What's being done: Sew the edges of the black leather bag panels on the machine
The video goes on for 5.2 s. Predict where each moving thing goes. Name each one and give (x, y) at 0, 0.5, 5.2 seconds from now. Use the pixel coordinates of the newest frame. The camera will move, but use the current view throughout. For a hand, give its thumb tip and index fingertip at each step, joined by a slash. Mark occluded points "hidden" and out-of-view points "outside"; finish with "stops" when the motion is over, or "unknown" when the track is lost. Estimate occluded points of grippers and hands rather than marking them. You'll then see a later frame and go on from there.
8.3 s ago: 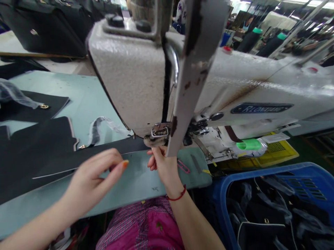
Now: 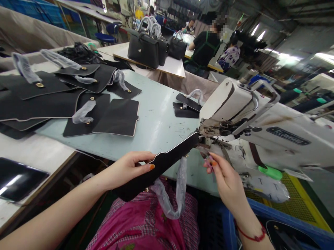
black leather panel with wrapped handle: (157, 169) (156, 160) (171, 157)
pink thread snips: (208, 161) hidden (253, 191)
left hand: (154, 166)/(161, 163) (140, 173)/(149, 165) (140, 150)/(138, 146)
right hand: (213, 163)/(207, 155) (179, 167)/(176, 171) (243, 187)/(239, 197)

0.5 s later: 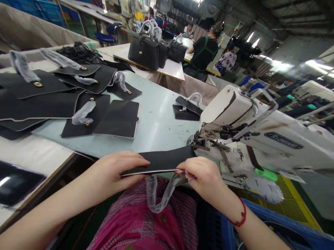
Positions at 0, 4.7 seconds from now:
black leather panel with wrapped handle: (159, 162) (174, 159)
left hand: (144, 175)/(153, 167) (144, 152)/(141, 148)
right hand: (182, 169)/(178, 173) (243, 189)/(239, 198)

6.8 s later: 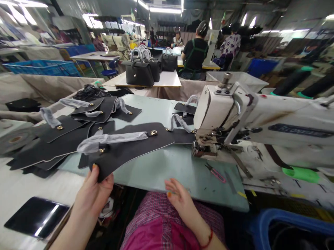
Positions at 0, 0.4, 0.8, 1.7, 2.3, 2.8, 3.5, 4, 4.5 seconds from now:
black leather panel with wrapped handle: (128, 146) (166, 189) (167, 198) (164, 171) (183, 140) (183, 142) (183, 144) stops
left hand: (100, 167)/(101, 158) (143, 227)/(138, 215) (164, 227)/(161, 207) (163, 176)/(165, 174) (183, 150)/(181, 148) (185, 141)/(183, 140) (186, 146)/(185, 146) (187, 147)/(185, 148) (186, 147)/(186, 144)
right hand: (170, 194)/(168, 180) (176, 194)/(177, 183) (172, 207)/(166, 190) (187, 193)/(177, 203) (195, 163)/(192, 174) (196, 152)/(191, 160) (196, 152)/(193, 162) (193, 152)/(188, 164) (193, 150)/(185, 161)

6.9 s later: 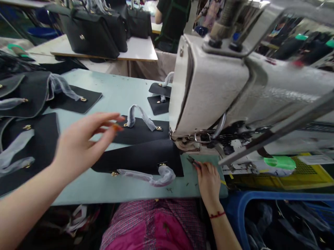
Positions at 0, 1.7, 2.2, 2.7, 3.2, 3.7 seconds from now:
black leather panel with wrapped handle: (138, 158) (142, 161) (135, 157) (133, 166) (137, 162) (137, 159)
pink thread snips: (194, 162) hidden (200, 171) stops
right hand: (199, 166)/(199, 163) (186, 163)/(181, 166) (174, 165)/(178, 177) (175, 164)/(180, 177) (174, 156)/(182, 170) (178, 172)/(169, 183)

